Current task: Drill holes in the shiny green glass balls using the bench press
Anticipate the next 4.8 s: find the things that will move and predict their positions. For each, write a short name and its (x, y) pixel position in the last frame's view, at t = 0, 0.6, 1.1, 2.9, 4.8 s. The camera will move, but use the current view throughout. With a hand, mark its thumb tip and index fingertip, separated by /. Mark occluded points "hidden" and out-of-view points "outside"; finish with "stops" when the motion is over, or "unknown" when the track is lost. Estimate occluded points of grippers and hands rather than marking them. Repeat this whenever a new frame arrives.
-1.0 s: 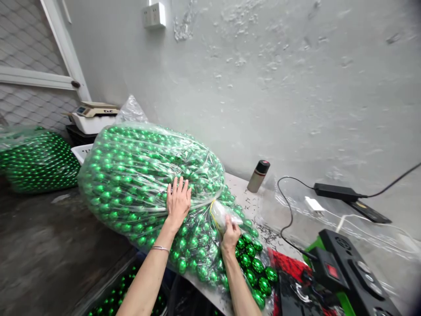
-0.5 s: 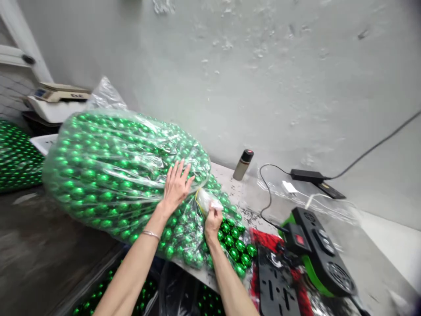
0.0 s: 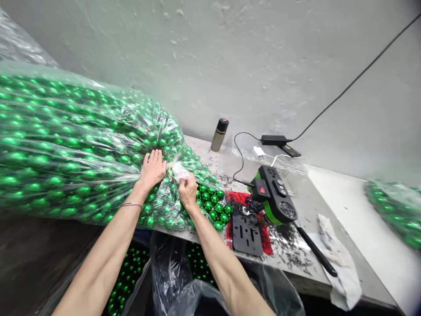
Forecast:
large clear plastic bag of green balls: (89, 154) (105, 152) (186, 171) stops
left hand: (164, 161)/(160, 149) (170, 172)/(175, 164) (158, 201)/(143, 187) (211, 246)/(216, 240) (200, 265)/(205, 249)

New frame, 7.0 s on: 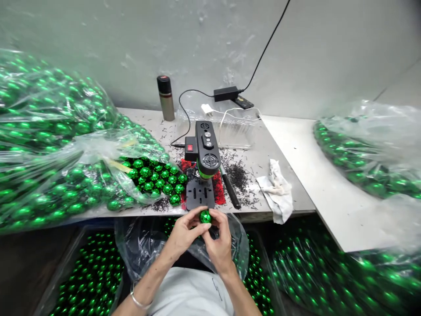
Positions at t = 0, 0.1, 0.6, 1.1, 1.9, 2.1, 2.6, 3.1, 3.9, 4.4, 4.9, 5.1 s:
black drill press lever handle: (231, 191) (231, 191) (231, 191) (231, 191) (223, 205) (222, 205) (231, 198) (227, 201) stops
shiny green glass ball: (205, 217) (202, 211) (199, 189) (201, 189) (202, 189) (202, 190) (202, 190) hidden hidden hidden hidden hidden
shiny green glass ball: (175, 200) (175, 200) (175, 200) (175, 200) (175, 200) (175, 200) (175, 200) (172, 199) (199, 188) stops
left hand: (209, 225)/(207, 209) (205, 214)/(203, 203) (201, 191)/(198, 183) (203, 191)/(201, 184) (203, 192)/(202, 185) (203, 192)/(202, 185) (203, 194)/(201, 186) (179, 204)/(173, 194) (200, 191)/(198, 182) stops
right hand: (205, 224)/(208, 212) (206, 221)/(208, 210) (218, 229)/(212, 225) (228, 207)/(239, 191) (219, 203)/(214, 206) (219, 203)/(213, 205) (225, 189)/(219, 201) (222, 190)/(217, 202) (220, 191)/(215, 204) (220, 193)/(214, 203) stops

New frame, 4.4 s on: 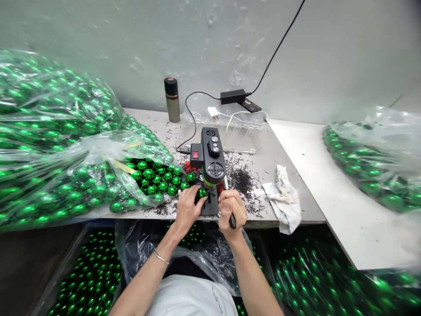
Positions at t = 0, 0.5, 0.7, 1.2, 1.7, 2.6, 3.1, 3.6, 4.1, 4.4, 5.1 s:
shiny green glass ball: (203, 192) (201, 192) (203, 192) (206, 194) (205, 194) (201, 195) (202, 243) hidden hidden hidden hidden
shiny green glass ball: (185, 186) (185, 186) (185, 186) (185, 186) (185, 186) (185, 186) (185, 189) (186, 186) (199, 190) (203, 195) (205, 194)
left hand: (203, 194)/(202, 187) (201, 195)/(201, 187) (203, 194)/(202, 186) (205, 197)/(204, 189) (206, 196)/(205, 189) (206, 197)/(204, 189) (188, 192)/(187, 184) (190, 190)/(189, 180) (202, 195)/(200, 185) (204, 197)/(204, 188) (207, 197)/(205, 189)
right hand: (226, 201)/(219, 212) (225, 202)/(219, 212) (225, 203)/(218, 211) (226, 204)/(218, 211) (224, 207)/(217, 212) (231, 197)/(223, 209) (228, 197)/(221, 211) (227, 199)/(220, 212) (231, 193)/(224, 208) (230, 194)/(224, 209) (224, 207)/(216, 212)

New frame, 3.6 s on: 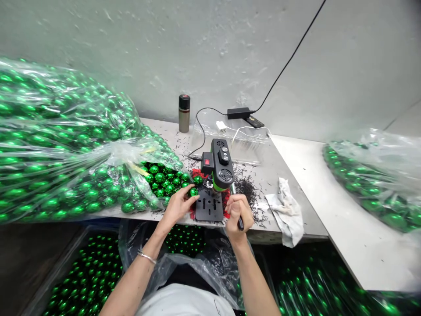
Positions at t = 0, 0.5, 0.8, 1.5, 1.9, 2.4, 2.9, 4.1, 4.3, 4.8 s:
black drill press lever handle: (239, 215) (244, 210) (244, 212) (233, 217) (233, 217) (246, 208) (240, 213) (236, 217) stops
shiny green glass ball: (194, 191) (206, 197) (209, 201) (211, 200) (212, 201) (209, 205) hidden hidden hidden hidden
shiny green glass ball: (198, 180) (198, 180) (198, 180) (198, 180) (198, 180) (198, 180) (201, 178) (212, 200) stops
left hand: (197, 196)/(195, 186) (208, 201)/(206, 192) (209, 203)/(210, 195) (212, 204)/(211, 196) (212, 204)/(211, 196) (210, 210)/(209, 199) (202, 180)/(201, 175) (212, 203)/(211, 195) stops
right hand: (234, 204)/(227, 215) (238, 198)/(232, 211) (238, 198)/(232, 212) (231, 212)/(223, 217) (231, 213)/(223, 217) (240, 197)/(233, 211) (236, 201)/(229, 213) (233, 208)/(225, 216) stops

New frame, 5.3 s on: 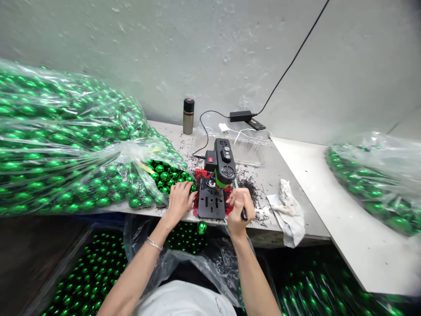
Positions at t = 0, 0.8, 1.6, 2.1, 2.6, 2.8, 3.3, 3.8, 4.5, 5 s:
black drill press lever handle: (241, 207) (248, 199) (234, 214) (245, 207) (240, 210) (241, 209) (247, 201) (244, 204) (243, 208) (243, 207)
shiny green glass ball: (193, 188) (211, 196) (214, 197) (209, 203) (199, 242) hidden hidden hidden hidden hidden
shiny green glass ball: hidden (191, 190) (191, 190) (191, 190) (195, 189) (198, 189) (211, 197) (213, 198) (201, 193) (212, 196)
left hand: (196, 193)/(196, 186) (210, 201)/(210, 193) (214, 202)/(213, 195) (209, 210)/(209, 200) (195, 193)/(197, 184) (201, 193)/(199, 186) (211, 200)/(210, 192) (213, 201)/(213, 194) (203, 193)/(201, 189) (212, 199)/(210, 192)
right hand: (239, 196)/(230, 207) (243, 185)/(237, 200) (232, 208)/(224, 213) (239, 197)/(231, 207) (237, 199)/(230, 210) (237, 198)/(230, 209) (241, 187)/(235, 201) (239, 191)/(233, 205) stops

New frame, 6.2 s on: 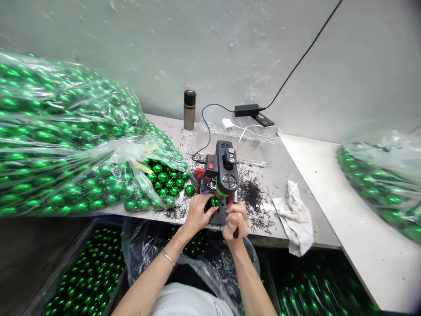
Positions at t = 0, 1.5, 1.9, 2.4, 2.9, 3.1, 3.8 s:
black drill press lever handle: (236, 223) (250, 218) (237, 223) (234, 222) (247, 220) (247, 220) (252, 215)
shiny green glass ball: (189, 190) (214, 201) (215, 201) (214, 202) (206, 226) (206, 226) hidden
left hand: (216, 204)/(214, 196) (213, 205)/(213, 196) (215, 205)/(214, 197) (215, 205)/(214, 196) (195, 200)/(194, 188) (183, 184)/(185, 180) (209, 202)/(208, 194)
right hand: (235, 216)/(226, 222) (244, 203)/(236, 217) (235, 216)/(227, 222) (232, 217)/(225, 222) (244, 204)/(236, 217) (243, 205)/(234, 218) (247, 199)/(238, 215)

